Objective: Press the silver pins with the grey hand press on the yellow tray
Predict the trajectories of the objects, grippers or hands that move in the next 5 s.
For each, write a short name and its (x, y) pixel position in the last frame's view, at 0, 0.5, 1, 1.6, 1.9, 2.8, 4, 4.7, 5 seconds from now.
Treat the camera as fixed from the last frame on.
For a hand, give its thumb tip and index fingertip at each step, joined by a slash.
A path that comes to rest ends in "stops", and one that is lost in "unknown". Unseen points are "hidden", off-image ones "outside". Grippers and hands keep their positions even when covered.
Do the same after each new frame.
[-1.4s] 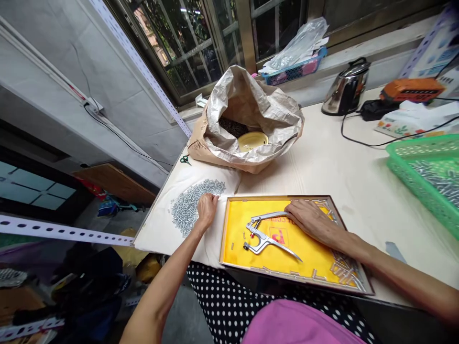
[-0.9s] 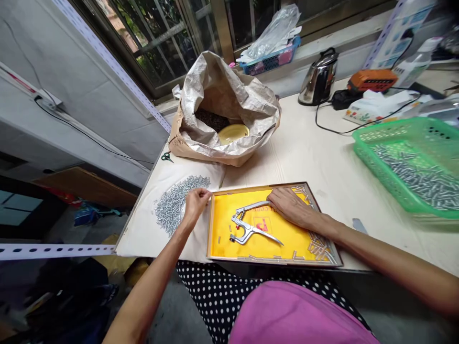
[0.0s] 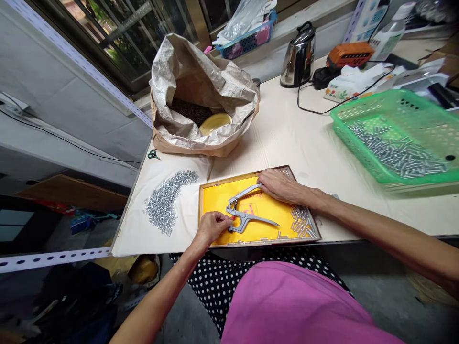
grey metal hand press pliers: (243, 214) (243, 216) (243, 218) (244, 221) (243, 220) (246, 213) (236, 210) stops
small silver pin: hidden hidden hidden hidden hidden hidden hidden (189, 196) (215, 211)
left hand: (232, 221)/(230, 224) (237, 227)/(231, 230) (238, 229)/(231, 233) (238, 229)/(228, 234) (238, 229)/(229, 236) (248, 217)/(245, 205) unknown
right hand: (258, 187)/(260, 188) (258, 187)/(261, 191) (258, 191)/(257, 193) (259, 230)/(248, 198) (259, 227)/(249, 200) (254, 214)/(251, 202) (256, 187)/(255, 190) (251, 190)/(250, 190) (245, 215)/(249, 212)

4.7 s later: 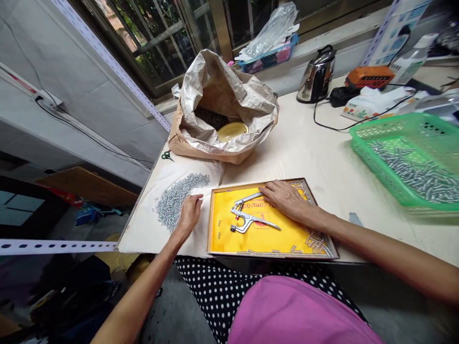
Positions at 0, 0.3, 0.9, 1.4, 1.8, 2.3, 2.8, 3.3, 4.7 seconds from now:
grey metal hand press pliers: (247, 216) (247, 215) (252, 209) (255, 211) (253, 212) (252, 215) (252, 216) (252, 218) (253, 211)
small silver pin: (202, 198) (227, 215) (235, 215) (242, 219) (243, 221) (244, 226) (243, 228) (243, 229) hidden
left hand: (200, 200)/(204, 199) (228, 215)/(228, 215) (237, 212)/(234, 214) (244, 217)/(241, 219) (242, 220)/(241, 224) (250, 225)/(239, 232) (252, 227)/(239, 233) (251, 227)/(238, 234) (256, 215)/(255, 208)
right hand: (264, 198)/(263, 198) (257, 223)/(260, 220) (267, 213)/(263, 217) (269, 215)/(268, 220) (268, 215)/(266, 219) (266, 216)/(265, 219) (263, 220)/(265, 223) (264, 225)/(259, 197) (262, 212)/(261, 203)

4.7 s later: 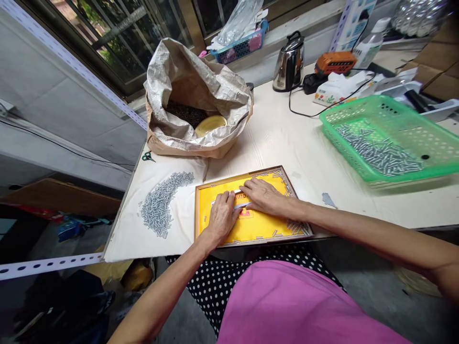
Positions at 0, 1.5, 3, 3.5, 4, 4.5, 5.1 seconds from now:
grey metal hand press pliers: (237, 204) (239, 216) (236, 217) (235, 224) (235, 224) (235, 215) (234, 205)
right hand: (245, 203)/(245, 195) (256, 193)/(260, 196) (252, 190)/(254, 193) (246, 221)/(243, 197) (250, 229)/(243, 201) (241, 215)/(231, 194) (241, 207)/(241, 192)

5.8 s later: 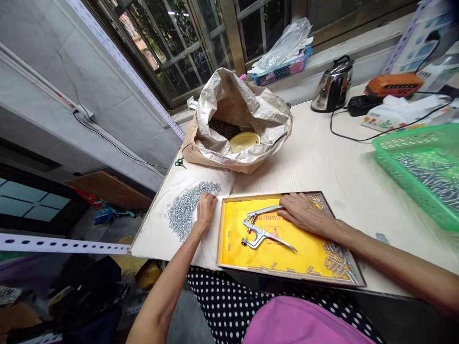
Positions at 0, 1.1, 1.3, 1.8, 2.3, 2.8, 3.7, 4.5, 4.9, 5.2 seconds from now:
grey metal hand press pliers: (259, 230) (257, 230) (258, 230) (257, 229) (257, 232) (257, 239) (258, 234) (264, 221) (260, 213) (261, 222)
small silver pin: (217, 198) (246, 235) (246, 236) (246, 238) (244, 240) (243, 244) hidden hidden hidden hidden
left hand: (215, 198)/(217, 199) (247, 232)/(244, 234) (246, 233)/(243, 235) (244, 235)/(242, 239) (248, 240)/(242, 246) (244, 242)/(240, 249) (262, 246)/(262, 221) (266, 222)/(262, 222) (269, 228)/(272, 226) (261, 226)/(264, 227)
right hand: (278, 210)/(285, 211) (280, 205)/(280, 208) (280, 204)/(279, 208) (279, 204)/(278, 207) (276, 206)/(275, 208) (270, 255)/(265, 213) (269, 239)/(260, 216) (272, 220)/(271, 222) (276, 211)/(275, 204) (278, 206)/(277, 208)

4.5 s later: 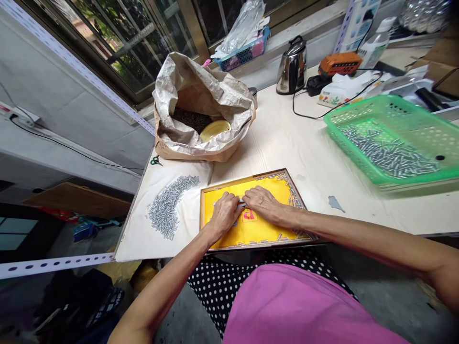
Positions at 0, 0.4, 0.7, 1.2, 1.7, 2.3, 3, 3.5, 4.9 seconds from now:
grey metal hand press pliers: (240, 204) (236, 199) (237, 206) (238, 211) (235, 202) (254, 206) (244, 212) (240, 210) (241, 214)
small silver pin: hidden hidden hidden hidden hidden hidden (220, 208) (230, 219) (230, 222)
left hand: (242, 205)/(239, 206) (245, 210)/(247, 208) (236, 209)/(239, 210) (193, 188)/(198, 188) (194, 187)/(196, 189) (192, 189)/(196, 190) (221, 210)/(218, 209) (233, 219)/(229, 221) (235, 222)/(230, 225)
right hand: (247, 202)/(247, 204) (250, 193)/(249, 187) (252, 189)/(252, 191) (261, 188)/(261, 193) (262, 181)/(262, 184) (281, 184)/(283, 190) (260, 188)/(263, 192) (252, 184)/(255, 187) (251, 219)/(247, 187)

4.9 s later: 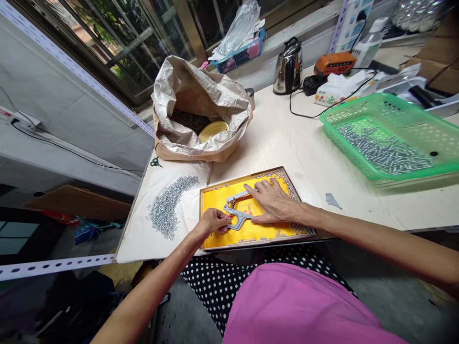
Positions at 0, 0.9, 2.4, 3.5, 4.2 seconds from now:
left hand: (235, 221)/(229, 224) (232, 222)/(228, 220) (237, 213)/(237, 211) (181, 196)/(183, 198) (225, 219)/(224, 222)
right hand: (250, 218)/(245, 187) (252, 216)/(245, 193) (254, 190)/(252, 192) (251, 190)/(251, 190) (250, 188)/(249, 189)

